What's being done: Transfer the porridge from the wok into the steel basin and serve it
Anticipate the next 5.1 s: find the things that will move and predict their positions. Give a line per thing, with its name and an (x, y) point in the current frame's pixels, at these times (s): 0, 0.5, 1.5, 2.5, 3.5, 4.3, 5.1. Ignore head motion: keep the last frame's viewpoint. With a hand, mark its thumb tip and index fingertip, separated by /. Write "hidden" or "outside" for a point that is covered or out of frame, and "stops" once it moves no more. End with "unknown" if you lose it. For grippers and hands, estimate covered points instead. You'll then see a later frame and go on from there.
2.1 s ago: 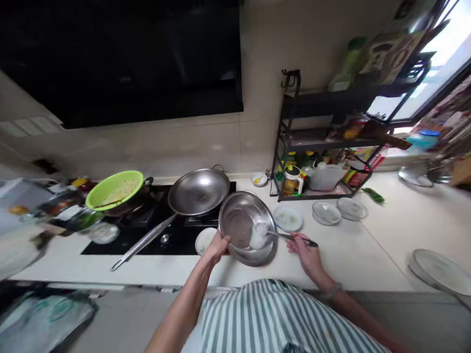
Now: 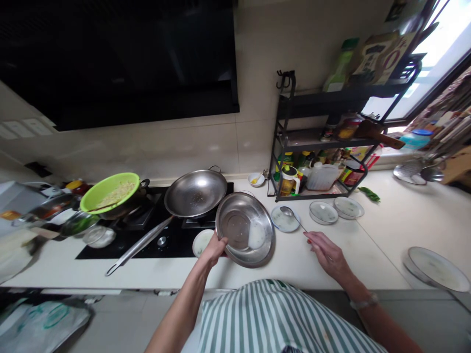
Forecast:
long steel ladle: (302, 227) (278, 238) (283, 237) (297, 230) (274, 236) (283, 238) (307, 228)
right hand: (312, 243)/(303, 236) (285, 243)/(280, 239) (293, 235)/(290, 236) (307, 249)/(296, 242) (281, 242)/(274, 237) (292, 235)/(289, 236) (318, 229)/(313, 228)

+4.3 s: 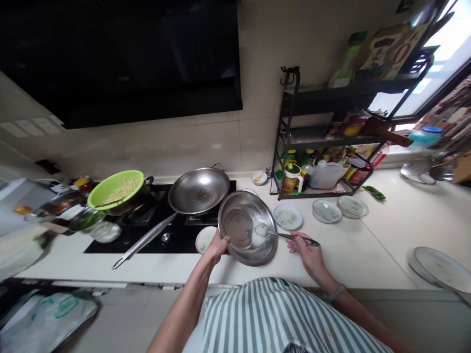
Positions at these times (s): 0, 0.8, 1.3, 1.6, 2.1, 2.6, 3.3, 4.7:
long steel ladle: (285, 235) (309, 226) (308, 224) (290, 232) (281, 237) (287, 237) (312, 227) (283, 241)
right hand: (294, 233)/(292, 233) (321, 227)/(316, 226) (319, 241)/(310, 233) (302, 238)/(293, 233) (290, 235)/(286, 235) (298, 236)/(295, 236) (323, 228)/(320, 226) (295, 239)/(292, 240)

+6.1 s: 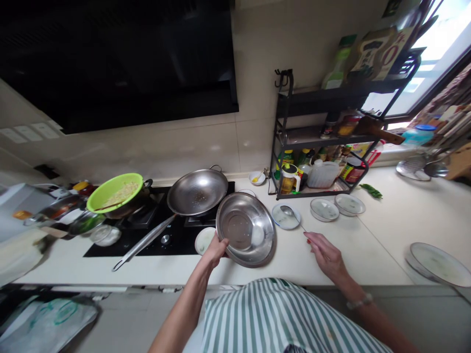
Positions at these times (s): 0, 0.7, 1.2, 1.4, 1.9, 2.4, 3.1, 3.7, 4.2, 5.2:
long steel ladle: (302, 227) (279, 240) (287, 238) (297, 232) (313, 225) (308, 223) (278, 240) (288, 238) (315, 224) (284, 228)
right hand: (313, 244)/(304, 236) (288, 242)/(284, 239) (298, 236)/(295, 237) (309, 231)/(305, 231) (322, 229)/(318, 225) (317, 242)/(307, 235) (286, 244)/(281, 241) (299, 237)/(296, 237) (325, 225)/(323, 223) (298, 245)/(285, 238)

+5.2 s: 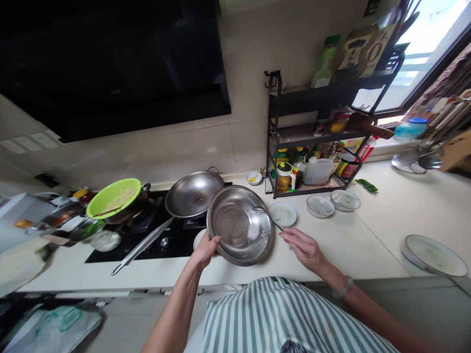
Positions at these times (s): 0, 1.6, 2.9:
steel basin: (240, 225) (279, 193) (298, 189)
long steel ladle: (278, 226) (304, 219) (304, 215)
left hand: (222, 239)/(221, 229) (259, 205)/(254, 181) (263, 210)/(273, 180)
right hand: (291, 241)/(279, 235) (321, 241)/(307, 236) (321, 237)/(306, 232)

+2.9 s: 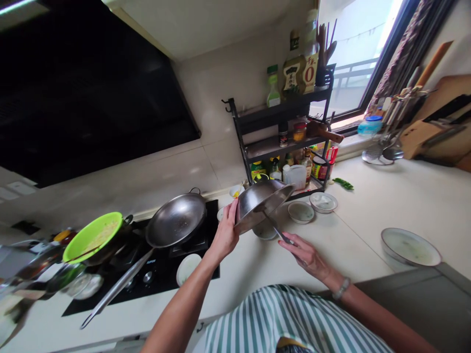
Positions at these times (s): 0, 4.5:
steel basin: (263, 203) (318, 262)
long steel ladle: (276, 227) (367, 288)
left hand: (234, 229)/(237, 198) (259, 237)/(261, 239)
right hand: (295, 248)/(279, 245) (416, 265)/(416, 257)

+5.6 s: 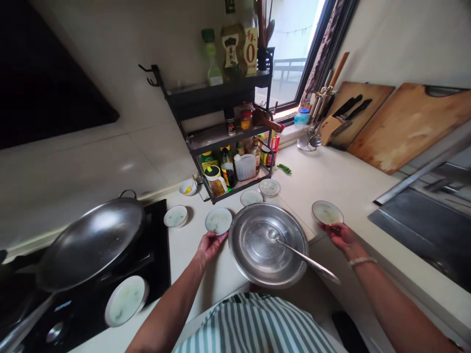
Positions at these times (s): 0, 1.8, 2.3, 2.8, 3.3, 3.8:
small bowl with blue pattern: (219, 222) hidden (60, 256) (50, 250) (50, 250) (41, 252)
white bowl with dark rim: (327, 214) (117, 220) (110, 223) (109, 209) (86, 220) (86, 219)
right hand: (329, 226)/(332, 218) (128, 223)/(127, 213) (117, 218)/(120, 211) (113, 218)/(109, 203) (108, 224)/(77, 213) (106, 228)/(82, 212)

